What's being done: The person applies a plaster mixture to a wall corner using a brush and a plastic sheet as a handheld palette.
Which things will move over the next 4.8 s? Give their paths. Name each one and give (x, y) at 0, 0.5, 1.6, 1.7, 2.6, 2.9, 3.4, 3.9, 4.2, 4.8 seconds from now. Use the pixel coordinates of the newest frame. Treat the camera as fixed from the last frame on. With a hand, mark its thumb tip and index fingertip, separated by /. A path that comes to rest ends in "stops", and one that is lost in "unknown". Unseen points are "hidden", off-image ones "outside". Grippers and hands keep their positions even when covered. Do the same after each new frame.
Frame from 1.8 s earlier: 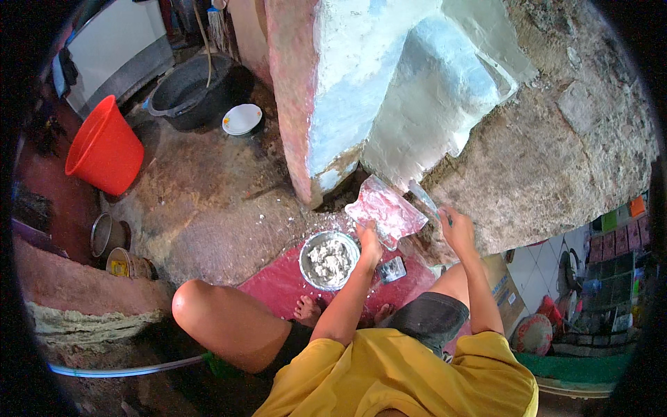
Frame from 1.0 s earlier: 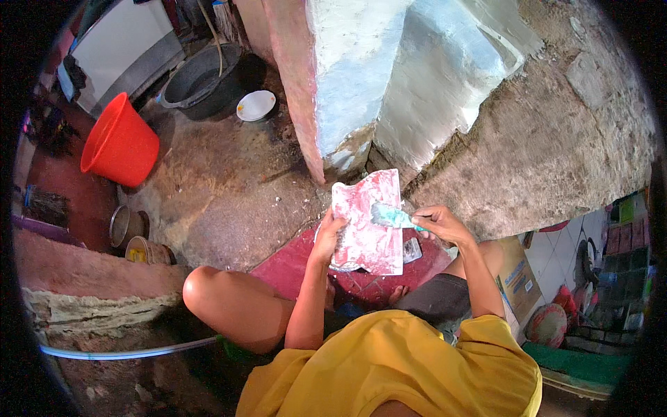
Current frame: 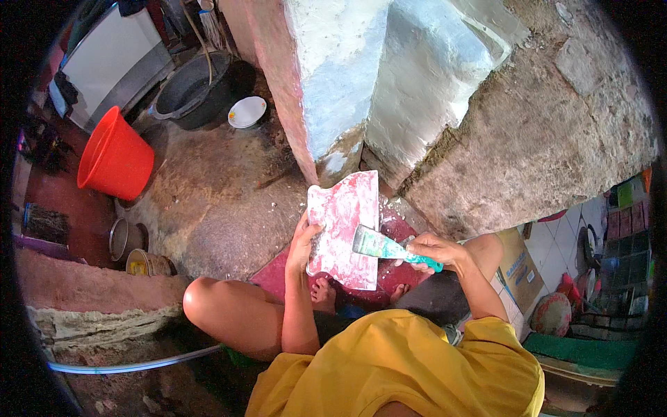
pink plaster-smeared plastic sheet: (343, 230) (361, 254) (361, 227) (366, 219) stops
putty knife with teal handle: (395, 250) (450, 229) (406, 232) (417, 211) (433, 180) (428, 186) (428, 186) (440, 177) (429, 176) (421, 177)
left hand: (320, 225)/(320, 205) (341, 237)/(343, 219) (344, 222)/(343, 210) (348, 217)/(345, 206) (352, 222)/(350, 211) stops
right hand: (410, 249)/(401, 262) (470, 229)/(462, 224) (416, 240)/(406, 230) (424, 224)/(418, 215) (440, 180)/(430, 182) (434, 188)/(427, 188) (432, 185)/(424, 188) (446, 175)/(438, 179) (433, 175)/(427, 179) (426, 175)/(420, 183)

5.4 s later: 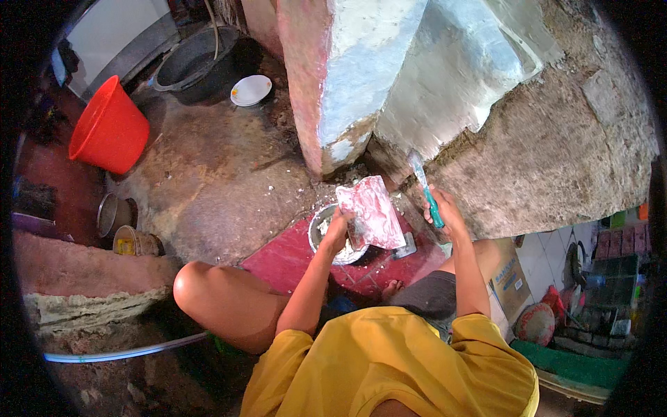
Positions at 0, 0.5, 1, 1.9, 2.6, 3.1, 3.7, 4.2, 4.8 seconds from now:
pink plaster-smeared plastic sheet: (371, 213) (368, 211) (369, 211) (368, 207) (368, 206) (353, 197) (372, 208) (367, 213) (371, 215)
putty knife with teal handle: (425, 187) (428, 193) (453, 194) (470, 162) (480, 152) (424, 231) (441, 195) (465, 168) (465, 148)
left hand: (354, 214)/(353, 204) (350, 213)/(349, 202) (350, 212)/(349, 203) (348, 210)/(348, 201) (347, 208)/(346, 201) (331, 198)/(327, 176) (351, 211)/(346, 193) (345, 216)/(341, 200) (351, 217)/(346, 201)
right hand: (433, 187)/(423, 190) (431, 197)/(426, 195) (459, 200)/(454, 200) (478, 168)/(485, 165) (483, 164)/(486, 168) (439, 248)/(438, 236) (450, 207)/(448, 201) (473, 176)/(474, 170) (475, 144)/(491, 153)

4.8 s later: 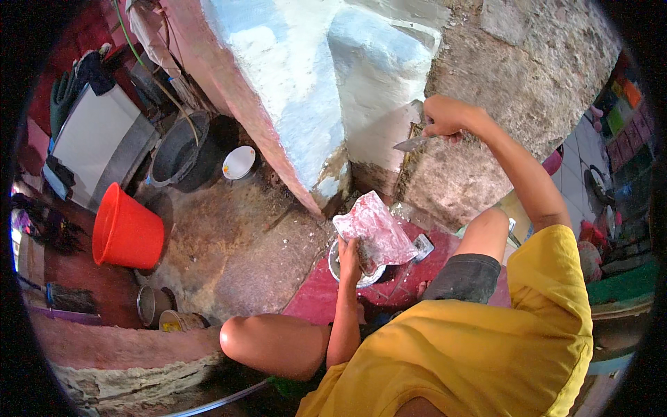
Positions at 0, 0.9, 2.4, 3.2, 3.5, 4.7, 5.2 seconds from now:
pink plaster-smeared plastic sheet: (374, 231) (368, 235) (367, 237) (369, 237) (373, 235) (363, 242) (331, 230)
putty knife with teal handle: (420, 140) (427, 166) (436, 157) (434, 158) (419, 160) (398, 235) (424, 220)
left hand: (357, 239)/(349, 227) (351, 244)/(344, 231) (350, 244)/(342, 232) (352, 245)/(344, 234) (353, 244)/(346, 233) (349, 240)/(348, 229) (312, 227)/(302, 215)
right hand: (426, 132)/(445, 132) (439, 173)/(439, 170) (444, 156)/(451, 154) (443, 157)/(450, 157) (430, 164)/(437, 163) (413, 233)/(416, 243) (430, 231)/(429, 227)

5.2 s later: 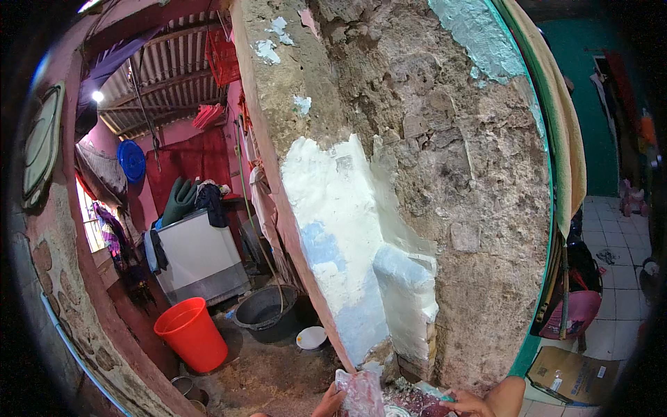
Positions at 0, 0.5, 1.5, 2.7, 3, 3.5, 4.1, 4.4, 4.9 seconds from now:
pink plaster-smeared plastic sheet: (361, 394) (372, 400) outside outside outside outside outside outside outside
putty knife with teal handle: (440, 394) (411, 411) outside outside outside outside outside outside outside
round bowl of plaster: (394, 411) (394, 411) (394, 411) (394, 411) (394, 411) outside (391, 411) (399, 406) (437, 395)
left hand: (346, 388)/(342, 380) (359, 406)/(347, 393) outside outside outside outside outside/(361, 416) outside/(362, 416) outside/(343, 416)
right hand: (443, 402)/(446, 400) outside/(419, 413) outside outside outside outside outside/(420, 412) (426, 409)/(433, 404) (464, 406)/(466, 400)

